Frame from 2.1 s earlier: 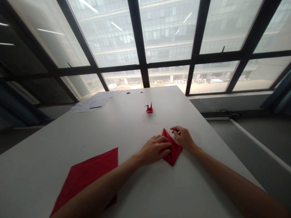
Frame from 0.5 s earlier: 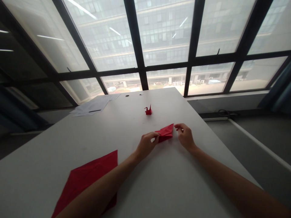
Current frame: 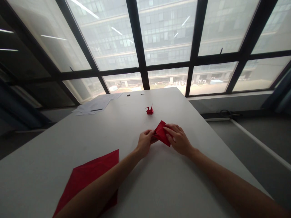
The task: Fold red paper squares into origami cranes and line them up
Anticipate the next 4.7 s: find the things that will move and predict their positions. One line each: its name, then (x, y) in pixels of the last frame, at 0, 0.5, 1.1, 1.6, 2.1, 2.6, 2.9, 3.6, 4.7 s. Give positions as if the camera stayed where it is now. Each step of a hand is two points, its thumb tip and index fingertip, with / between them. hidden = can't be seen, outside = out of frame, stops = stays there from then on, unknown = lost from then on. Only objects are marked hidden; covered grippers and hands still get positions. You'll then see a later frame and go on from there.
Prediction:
partly folded red origami paper: (161, 133) (166, 137) stops
left hand: (155, 130)/(157, 133) (164, 142)/(167, 138) (167, 150)/(168, 140) (166, 144)/(167, 137) (162, 140)/(166, 137) (166, 148)/(165, 135) (162, 142)/(165, 135) (159, 141)/(164, 134) (160, 137)/(165, 136)
right hand: (168, 134)/(163, 128) (168, 137)/(163, 132) (170, 139)/(164, 133) (167, 144)/(163, 136) (168, 143)/(163, 137) (171, 138)/(165, 137) (174, 138)/(166, 136) (175, 139)/(167, 136) (174, 133)/(169, 134)

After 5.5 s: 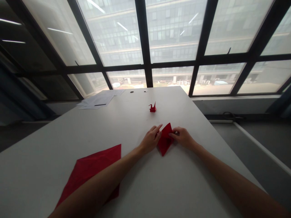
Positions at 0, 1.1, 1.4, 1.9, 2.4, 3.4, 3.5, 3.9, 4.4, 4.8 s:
partly folded red origami paper: (165, 139) (169, 138) (168, 137) (169, 137) (169, 135) stops
left hand: (161, 131)/(163, 124) (172, 146)/(174, 135) (165, 144)/(172, 136) (169, 145)/(172, 134) (171, 151)/(172, 135) (169, 156)/(160, 138) (168, 149)/(158, 134) (171, 146)/(169, 133) (167, 152)/(157, 136) (170, 143)/(168, 131)
right hand: (170, 134)/(171, 136) (172, 133)/(170, 130) (173, 134)/(169, 132) (170, 134)/(166, 129) (173, 132)/(174, 124) (174, 134)/(170, 127) (174, 134)/(170, 127) (174, 136)/(172, 127) (168, 139)/(167, 130) (168, 138)/(166, 130)

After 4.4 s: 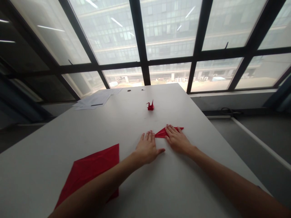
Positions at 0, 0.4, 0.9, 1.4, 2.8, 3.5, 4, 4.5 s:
left hand: (165, 150)/(156, 134) (169, 141)/(166, 129) (169, 143)/(165, 130) (169, 144)/(166, 130) unknown
right hand: (166, 136)/(165, 127) (166, 136)/(165, 127) (175, 131)/(178, 124) (167, 136)/(165, 128) (165, 136)/(164, 128) (165, 137)/(165, 127) (169, 133)/(171, 125) (173, 129)/(170, 121)

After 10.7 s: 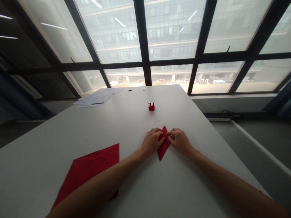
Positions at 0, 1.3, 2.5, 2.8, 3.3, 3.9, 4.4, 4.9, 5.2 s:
partly folded red origami paper: (163, 142) (165, 142) (167, 136) (168, 136) (167, 135) stops
left hand: (164, 138)/(165, 136) (167, 141)/(169, 140) (173, 153)/(171, 136) (173, 154)/(172, 135) (174, 154)/(174, 137) (172, 146)/(168, 152) (170, 147)/(173, 138) (167, 142)/(169, 140) (166, 139)/(167, 141)
right hand: (169, 136)/(166, 136) (172, 135)/(165, 132) (171, 132)/(168, 125) (172, 131)/(169, 125) (172, 131)/(169, 125) (172, 131)/(169, 125) (175, 129)/(170, 122) (180, 125)/(174, 123) (180, 126)/(174, 123)

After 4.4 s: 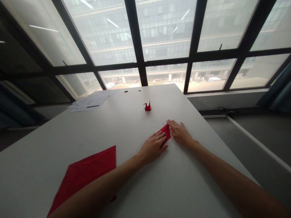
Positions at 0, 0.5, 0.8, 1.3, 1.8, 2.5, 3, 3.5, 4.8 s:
left hand: (167, 146)/(169, 137) (164, 141)/(166, 139) (163, 139)/(164, 141) (163, 138)/(164, 141) (162, 137)/(163, 139) (161, 140)/(167, 138) unknown
right hand: (171, 128)/(167, 121) (176, 124)/(171, 122) (176, 125)/(171, 123) (169, 133)/(164, 130) (167, 133)/(164, 131) (170, 132)/(164, 132) (173, 130)/(165, 128) (175, 124)/(169, 120) (170, 129)/(166, 122)

